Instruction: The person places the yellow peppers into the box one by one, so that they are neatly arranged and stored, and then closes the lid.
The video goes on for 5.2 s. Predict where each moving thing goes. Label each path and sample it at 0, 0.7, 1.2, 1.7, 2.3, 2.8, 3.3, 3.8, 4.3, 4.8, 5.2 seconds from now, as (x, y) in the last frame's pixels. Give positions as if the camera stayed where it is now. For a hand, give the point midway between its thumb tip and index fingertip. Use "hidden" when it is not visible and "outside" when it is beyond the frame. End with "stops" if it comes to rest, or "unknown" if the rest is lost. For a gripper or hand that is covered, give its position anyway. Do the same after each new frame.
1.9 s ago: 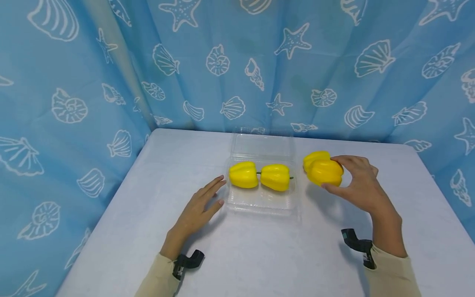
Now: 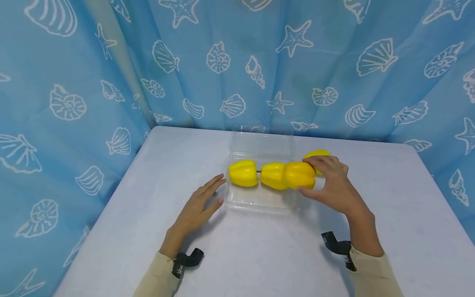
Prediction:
yellow bell pepper: (299, 176) (288, 178) (278, 180) (271, 182) (261, 184) (253, 185) (248, 187) (244, 189) stops
right hand: (301, 174) (290, 176) (282, 179) (273, 181) (264, 182) (256, 183) (251, 184) (247, 187) stops

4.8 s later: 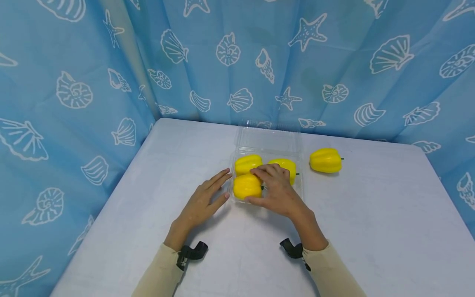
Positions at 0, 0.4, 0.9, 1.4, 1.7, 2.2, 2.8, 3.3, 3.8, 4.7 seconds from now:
right hand: (251, 184) (253, 185) (252, 185) (261, 179) (274, 172) (299, 162) (316, 155) (323, 154) (328, 153) (328, 156)

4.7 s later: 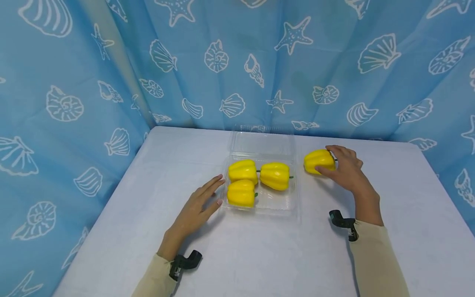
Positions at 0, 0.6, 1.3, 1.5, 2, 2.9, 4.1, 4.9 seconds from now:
yellow bell pepper: (319, 163) (319, 162) (321, 162) (322, 162) (323, 161) (319, 165) (304, 170) (294, 175)
right hand: (321, 157) (322, 158) (324, 159) (326, 159) (327, 157) (323, 161) (308, 167) (297, 171)

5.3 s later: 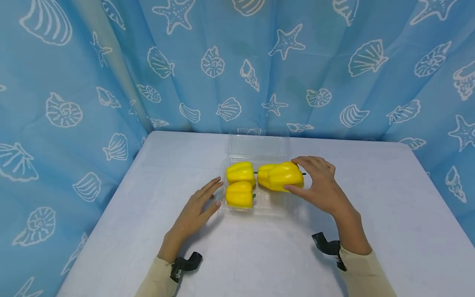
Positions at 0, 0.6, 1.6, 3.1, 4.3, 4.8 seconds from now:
yellow bell pepper: (286, 177) (283, 181) (275, 186) (272, 193) stops
right hand: (289, 173) (286, 177) (279, 183) (276, 189) stops

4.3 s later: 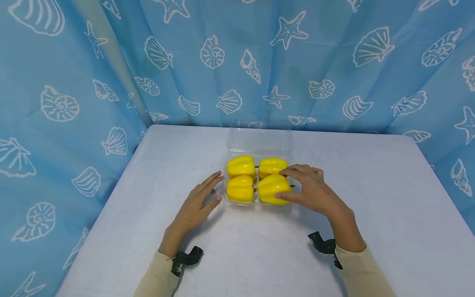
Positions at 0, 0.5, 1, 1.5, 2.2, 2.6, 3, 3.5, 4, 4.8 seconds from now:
right hand: (280, 183) (280, 186) (283, 184) (281, 185) (282, 188) (281, 186) (285, 182) (294, 176) (301, 168) (305, 151)

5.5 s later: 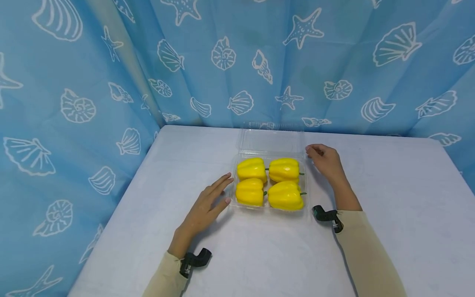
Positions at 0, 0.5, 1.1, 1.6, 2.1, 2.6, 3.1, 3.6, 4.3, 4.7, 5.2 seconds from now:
clear plastic box lid: (272, 140) (272, 140) (272, 133) (274, 128) (274, 125) (275, 127) (277, 138) (275, 142) (270, 163) (269, 162) (269, 173)
right hand: (308, 147) (306, 147) (307, 145) (309, 144) (311, 146) (314, 150) (315, 155) (316, 157) (319, 163) (319, 165) (317, 174)

